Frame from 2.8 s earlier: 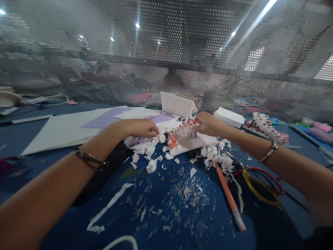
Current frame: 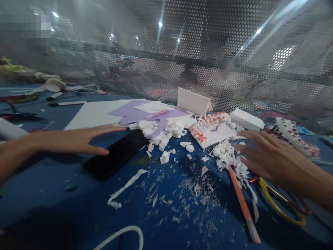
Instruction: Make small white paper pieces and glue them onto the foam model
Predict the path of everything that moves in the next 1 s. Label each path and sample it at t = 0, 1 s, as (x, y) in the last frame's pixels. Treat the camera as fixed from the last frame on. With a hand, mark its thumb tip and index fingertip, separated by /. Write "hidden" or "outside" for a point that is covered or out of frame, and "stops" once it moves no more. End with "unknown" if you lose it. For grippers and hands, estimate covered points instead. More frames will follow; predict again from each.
right hand: (245, 161)/(233, 151) (255, 165)/(240, 158)

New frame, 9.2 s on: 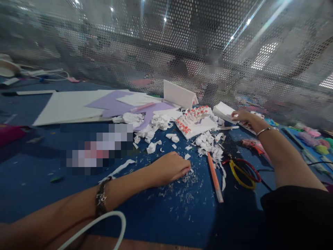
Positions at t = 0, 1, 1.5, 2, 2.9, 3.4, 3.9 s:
creased white paper sheet: hidden (226, 113) (237, 96) (251, 73) (195, 173) (195, 168) (196, 166)
left hand: (190, 169)/(185, 174) (188, 169)/(184, 175) (188, 170)/(185, 173) (190, 158)/(193, 144) (181, 161)/(188, 160) (179, 156)/(181, 167) (178, 160)/(181, 167)

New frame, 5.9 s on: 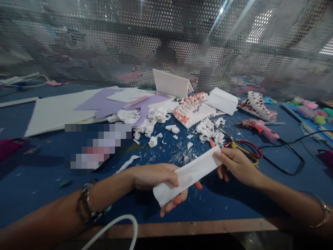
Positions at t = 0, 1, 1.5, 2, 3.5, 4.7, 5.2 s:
creased white paper sheet: (188, 176) (187, 178) (184, 161) (183, 154) (177, 154) (186, 148) (185, 148)
yellow and red handled scissors: (238, 147) (238, 147) (239, 144) (242, 137) (215, 151) stops
left hand: (180, 190)/(201, 190) (197, 174)/(203, 186) (190, 157)/(198, 166) (188, 152)/(194, 161) (185, 150)/(185, 165) unknown
right hand: (214, 154)/(217, 167) (223, 147)/(224, 155) (251, 149)/(251, 150) (233, 152)/(231, 144) (213, 162)/(223, 165) (212, 157)/(222, 166) (211, 157)/(223, 163)

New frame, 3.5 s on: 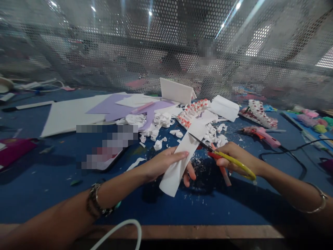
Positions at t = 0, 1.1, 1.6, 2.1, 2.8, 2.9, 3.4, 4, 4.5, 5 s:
creased white paper sheet: (183, 156) (191, 152) (190, 151) (188, 154) (188, 156) (187, 156) (184, 162) (184, 157) (182, 151) (183, 155)
yellow and red handled scissors: (219, 154) (222, 153) (220, 153) (218, 153) (219, 154) (219, 154) (221, 154) (224, 146) (216, 163) (211, 163)
right hand: (217, 165)/(226, 169) (216, 161)/(225, 170) (214, 160)/(225, 167) (216, 170)/(217, 161) (212, 164)/(225, 165) (212, 163)/(227, 165) (213, 161)/(229, 168) (219, 162)/(225, 160) (213, 185)/(212, 164) (209, 181)/(214, 168)

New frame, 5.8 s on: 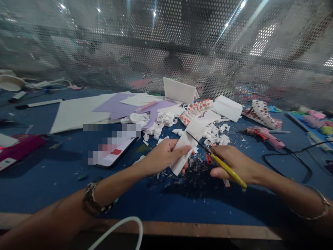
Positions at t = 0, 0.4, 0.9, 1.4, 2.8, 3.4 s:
yellow and red handled scissors: (214, 157) (215, 158) (218, 150) (226, 142) (214, 161) (212, 163)
left hand: (193, 149)/(188, 158) (193, 152)/(189, 161) (194, 152)/(192, 163) (193, 150)/(191, 162) (194, 153)/(194, 163) (196, 158)/(197, 167)
right hand: (211, 174)/(219, 165) (206, 168)/(220, 166) (210, 159)/(226, 164) (215, 150)/(229, 153) (208, 178)/(221, 169) (207, 182)/(215, 169)

